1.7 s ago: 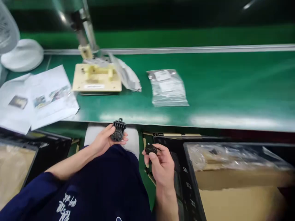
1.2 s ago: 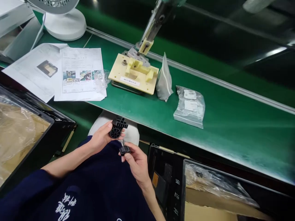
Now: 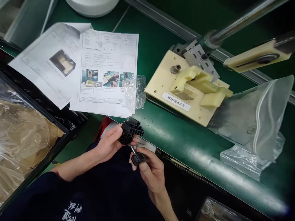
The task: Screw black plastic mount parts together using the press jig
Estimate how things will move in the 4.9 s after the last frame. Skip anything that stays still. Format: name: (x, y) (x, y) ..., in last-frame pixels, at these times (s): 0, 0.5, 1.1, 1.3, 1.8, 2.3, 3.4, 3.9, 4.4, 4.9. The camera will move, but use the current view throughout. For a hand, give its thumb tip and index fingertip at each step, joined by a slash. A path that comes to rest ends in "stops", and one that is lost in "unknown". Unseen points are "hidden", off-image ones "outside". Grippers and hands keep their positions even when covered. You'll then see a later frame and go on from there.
black plastic mount bracket: (130, 131) (143, 138) (183, 155) (181, 154) (173, 150) (182, 150) (194, 138) (196, 134) (201, 138) (209, 155)
black knob with metal screw: (138, 158) hidden hidden hidden hidden hidden hidden (187, 143) hidden hidden
left hand: (125, 125)/(134, 129) (134, 137)/(141, 129) (181, 174)/(196, 156) (171, 169)/(188, 152) (168, 164)/(168, 144) (174, 164)/(188, 158) (179, 150)/(178, 134) (189, 149)/(179, 131) (180, 158)/(209, 156) (182, 153)/(209, 131)
right hand: (142, 162)/(138, 147) (138, 148)/(144, 139) (182, 167)/(165, 153) (176, 164)/(164, 149) (172, 162)/(164, 147) (180, 163)/(174, 146) (181, 150)/(204, 143) (212, 160)/(249, 159) (201, 147)/(200, 126) (229, 159)/(199, 144)

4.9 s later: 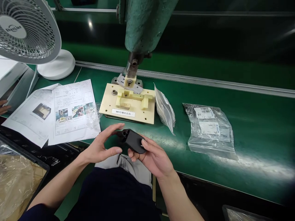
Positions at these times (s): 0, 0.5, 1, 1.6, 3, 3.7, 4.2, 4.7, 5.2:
black plastic mount bracket: (134, 141) (132, 136) (128, 137) (136, 137) (137, 98) (138, 98) (134, 99) (137, 102) (137, 102)
black knob with metal screw: hidden hidden (125, 144) (127, 143) (131, 100) (132, 99) (129, 100) (127, 102) (127, 102)
left hand: (120, 146)/(124, 124) (125, 141)/(126, 125) (128, 147)/(129, 128) (129, 143)/(132, 125) (127, 103)/(131, 94) (121, 106)/(133, 95) (120, 106)/(129, 97) (125, 124)/(135, 114) (152, 129)/(156, 124)
right hand: (140, 139)/(130, 136) (141, 129)/(130, 131) (139, 147)/(138, 129) (138, 143)/(143, 125) (136, 107)/(135, 96) (135, 108)/(139, 95) (134, 108)/(134, 96) (168, 148)/(171, 143) (164, 121)/(165, 118)

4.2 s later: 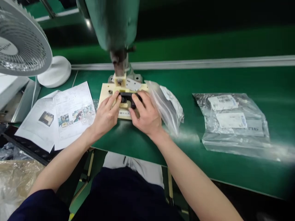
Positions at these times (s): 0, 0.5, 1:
left hand: (116, 107)/(124, 96) (122, 127)/(128, 115) (149, 131)/(154, 125)
right hand: (131, 108)/(130, 95) (170, 152)/(170, 148) (163, 121)/(164, 116)

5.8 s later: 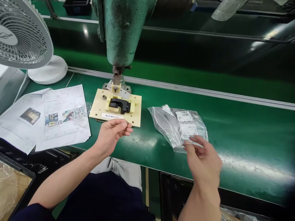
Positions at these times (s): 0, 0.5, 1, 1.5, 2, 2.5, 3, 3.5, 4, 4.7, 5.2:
tiny metal clip: (128, 126) (125, 133) (121, 137) (122, 143) (120, 143) (119, 144) (118, 142) (118, 140) stops
left hand: (130, 121)/(128, 122) (126, 130)/(124, 132) (122, 136)/(122, 137) (122, 142)/(121, 143) (121, 145)/(117, 141) (119, 141)/(115, 140) (118, 141)/(116, 140) (117, 140)/(116, 138) (113, 142)/(117, 141) (113, 139)/(116, 138) (114, 141)/(115, 143)
right hand: (185, 138)/(190, 135) (134, 137)/(130, 135) (123, 134)/(123, 141) (125, 143)/(122, 144) (123, 146)/(117, 142) (122, 145)/(118, 143) (119, 142)/(119, 147) (120, 140)/(119, 145) (118, 142)/(115, 141) (120, 139)/(116, 141) (118, 141)/(114, 139)

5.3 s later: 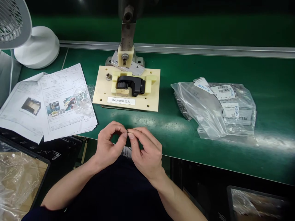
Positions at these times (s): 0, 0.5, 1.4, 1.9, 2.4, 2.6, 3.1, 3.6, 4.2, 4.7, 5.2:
black plastic mount bracket: (133, 83) (133, 83) (133, 83) (135, 84) (135, 85) (135, 85) (130, 108) (134, 136) (133, 139) (134, 140) (136, 142)
black knob with metal screw: (122, 85) (122, 85) (122, 85) (123, 86) (125, 86) (124, 87) (121, 114) hidden hidden (124, 141) (125, 140)
tiny metal clip: (128, 131) (127, 133) (128, 130) (124, 126) (123, 102) (123, 99) (111, 118) (111, 151) (113, 154) (118, 154) (120, 155)
left hand: (126, 132)/(126, 136) (125, 131)/(124, 136) (127, 130)/(127, 134) (120, 125)/(121, 130) (122, 104)/(123, 106) (122, 98)/(123, 102) (111, 115)/(111, 118) (111, 149)/(111, 153) (113, 152)/(112, 155) (116, 151)/(116, 155) (118, 153)/(119, 156)
right hand: (131, 132)/(125, 131) (130, 132)/(127, 136) (131, 130)/(126, 132) (133, 96)/(140, 71) (133, 89)/(134, 73) (132, 89)/(135, 72) (131, 115)/(129, 108) (134, 147)/(133, 152) (130, 146)/(131, 147) (127, 149)/(141, 139) (130, 151)/(143, 136)

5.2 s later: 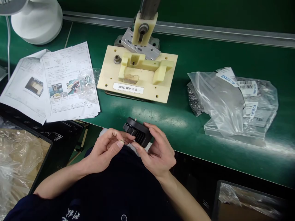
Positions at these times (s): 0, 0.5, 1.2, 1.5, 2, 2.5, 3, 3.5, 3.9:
black plastic mount bracket: (140, 131) (142, 133) (129, 153) (130, 151) (126, 160) (123, 163) stops
black knob with metal screw: (129, 129) (131, 131) (119, 160) (122, 157) (120, 169) (117, 175) stops
tiny metal clip: (124, 142) (115, 136) (118, 143) (117, 140) (118, 148) (114, 151) (113, 153) (112, 150) (112, 150)
left hand: (122, 140)/(122, 143) (114, 134)/(115, 136) (114, 142)/(120, 145) (113, 138)/(117, 142) (115, 147)/(118, 149) (110, 150)/(110, 156) (105, 152)/(109, 159) (109, 148)/(109, 155) (107, 149)/(109, 157)
right hand: (133, 140)/(151, 126) (136, 142)/(153, 128) (128, 164)/(139, 149) (129, 165)/(137, 141) (125, 176)/(136, 151) (122, 175)/(134, 154) stops

